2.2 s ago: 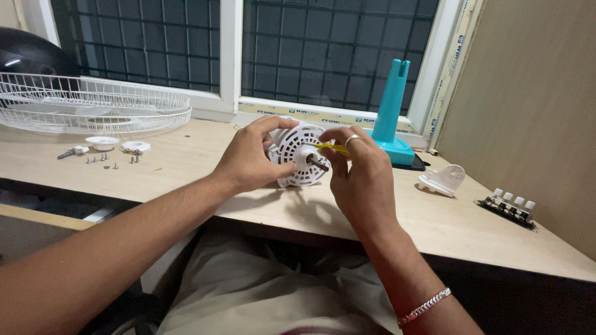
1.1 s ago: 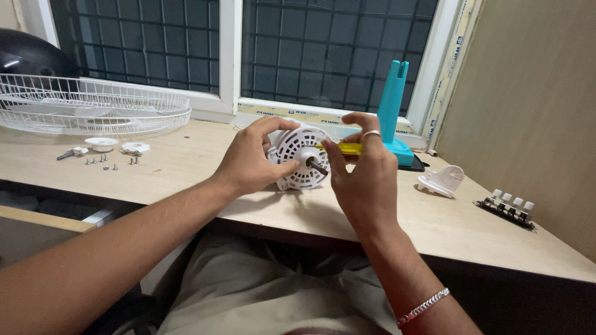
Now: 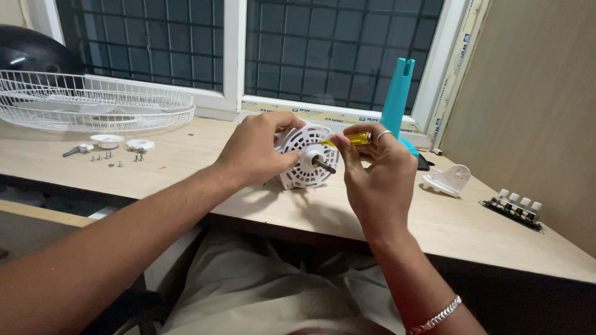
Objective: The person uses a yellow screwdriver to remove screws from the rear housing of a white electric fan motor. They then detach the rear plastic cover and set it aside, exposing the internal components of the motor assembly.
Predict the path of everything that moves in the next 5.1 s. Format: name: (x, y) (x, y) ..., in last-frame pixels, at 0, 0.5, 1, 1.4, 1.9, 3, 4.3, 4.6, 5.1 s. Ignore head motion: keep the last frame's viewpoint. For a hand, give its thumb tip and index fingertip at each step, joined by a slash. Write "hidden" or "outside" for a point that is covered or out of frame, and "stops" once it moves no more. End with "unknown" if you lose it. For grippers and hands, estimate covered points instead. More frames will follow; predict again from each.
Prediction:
right hand: (333, 137)/(344, 132) (334, 139)/(342, 136) (345, 144)/(341, 135) (334, 133)/(346, 113) (339, 143)/(346, 127) (333, 138)/(346, 106) (335, 135)/(338, 116) (338, 136)/(334, 108) (337, 138)/(340, 119)

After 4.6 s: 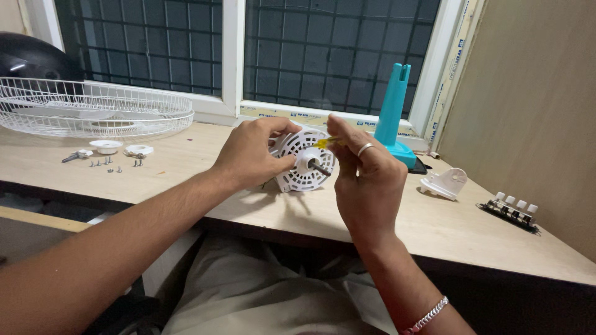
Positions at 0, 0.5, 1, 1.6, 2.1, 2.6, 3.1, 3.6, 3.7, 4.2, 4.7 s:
left hand: (293, 158)/(297, 135) (292, 158)/(295, 134) (299, 159)/(300, 133) (301, 153)/(294, 122) stops
right hand: (335, 140)/(331, 113) (334, 142)/(337, 123) (339, 146)/(339, 116) (338, 140)/(352, 120) (330, 140)/(341, 120) (336, 141)/(336, 120) (325, 143)/(330, 121) (325, 141)/(332, 112) (329, 140)/(342, 110) (327, 146)/(331, 112) (330, 143)/(327, 115)

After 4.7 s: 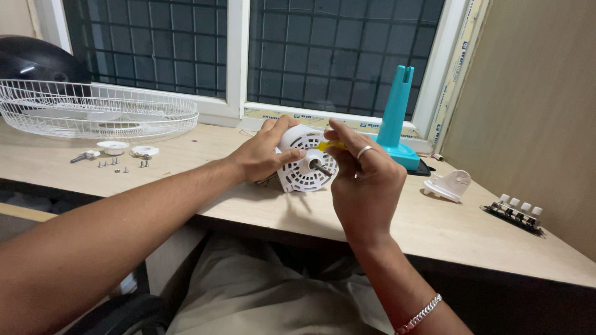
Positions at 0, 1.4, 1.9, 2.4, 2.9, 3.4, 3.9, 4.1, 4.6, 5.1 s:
right hand: (334, 145)/(332, 117) (335, 139)/(346, 135) (336, 137)/(343, 139) (337, 146)/(340, 133) (335, 143)/(345, 119) (336, 146)/(339, 114) (335, 135)/(343, 119) (339, 130)/(350, 113) (331, 134)/(340, 129) (344, 150)/(335, 132)

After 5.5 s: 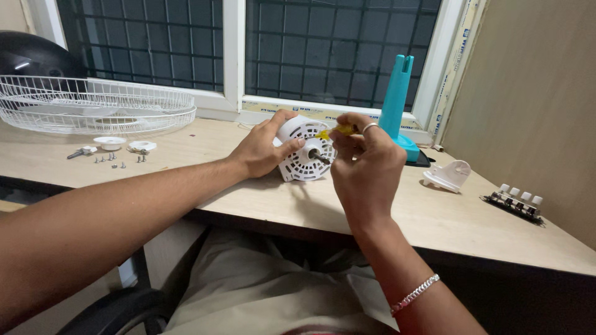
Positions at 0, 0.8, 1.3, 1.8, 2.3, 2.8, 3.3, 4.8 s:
right hand: (337, 135)/(339, 121) (333, 132)/(333, 113) (329, 128)/(334, 101) (345, 139)/(329, 106) (326, 133)/(347, 103) (339, 133)/(346, 98) (338, 131)/(333, 103) (326, 128)/(332, 104)

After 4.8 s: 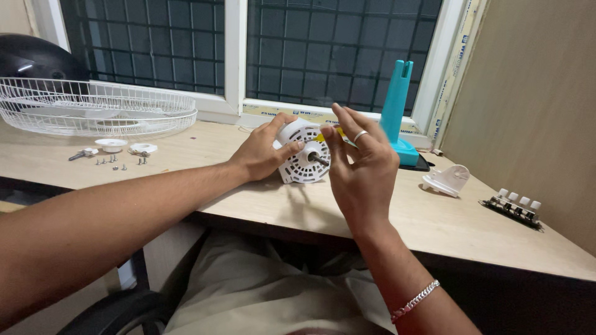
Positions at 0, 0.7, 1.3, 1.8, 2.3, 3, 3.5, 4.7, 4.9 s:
yellow screwdriver: (323, 137) (328, 138) (324, 135) (328, 136) (326, 134) (325, 136) (329, 139) (360, 216) (359, 217)
left hand: (305, 144)/(295, 121) (303, 144)/(295, 123) (305, 143)/(295, 121) (303, 142)/(295, 121) (302, 143)/(294, 121) (303, 143)/(295, 123) (302, 143)/(295, 124) (312, 150)/(315, 123) (308, 152)/(312, 126)
right hand: (327, 132)/(333, 108) (335, 132)/(341, 109) (334, 131)/(337, 102) (344, 136)/(340, 102) (339, 136)/(345, 102) (338, 142)/(334, 111) (347, 144)/(340, 111) (323, 159)/(326, 181) (321, 160)/(326, 184)

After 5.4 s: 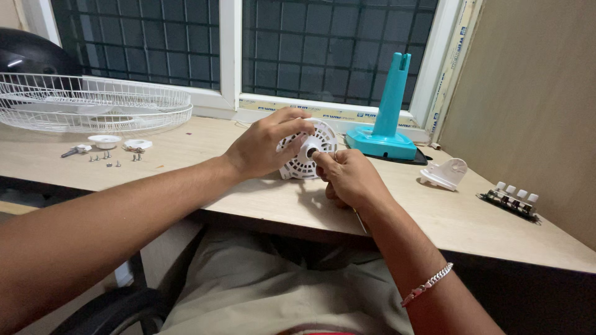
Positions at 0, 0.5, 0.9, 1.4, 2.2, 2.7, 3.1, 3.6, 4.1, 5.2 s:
yellow screwdriver: (356, 211) (356, 211) (356, 212) (354, 213) (375, 128) (363, 116) (358, 128) (348, 132) (343, 131) (341, 132)
left hand: (307, 141)/(310, 131) (306, 141)/(305, 131) (302, 142)/(302, 132) (301, 136)/(300, 127) (318, 158)/(317, 157) (327, 157)/(327, 153) (340, 155)/(341, 150) (331, 153)/(330, 155) (334, 152)/(343, 155) (333, 156)/(343, 156)
right hand: (316, 151)/(319, 180) (315, 150)/(320, 179) (313, 149)/(318, 179) (312, 151)/(315, 180) (383, 117)/(410, 97) (366, 103)/(383, 84) (361, 118)/(381, 97) (353, 122)/(368, 101) (347, 125)/(361, 106) (348, 134)/(351, 102)

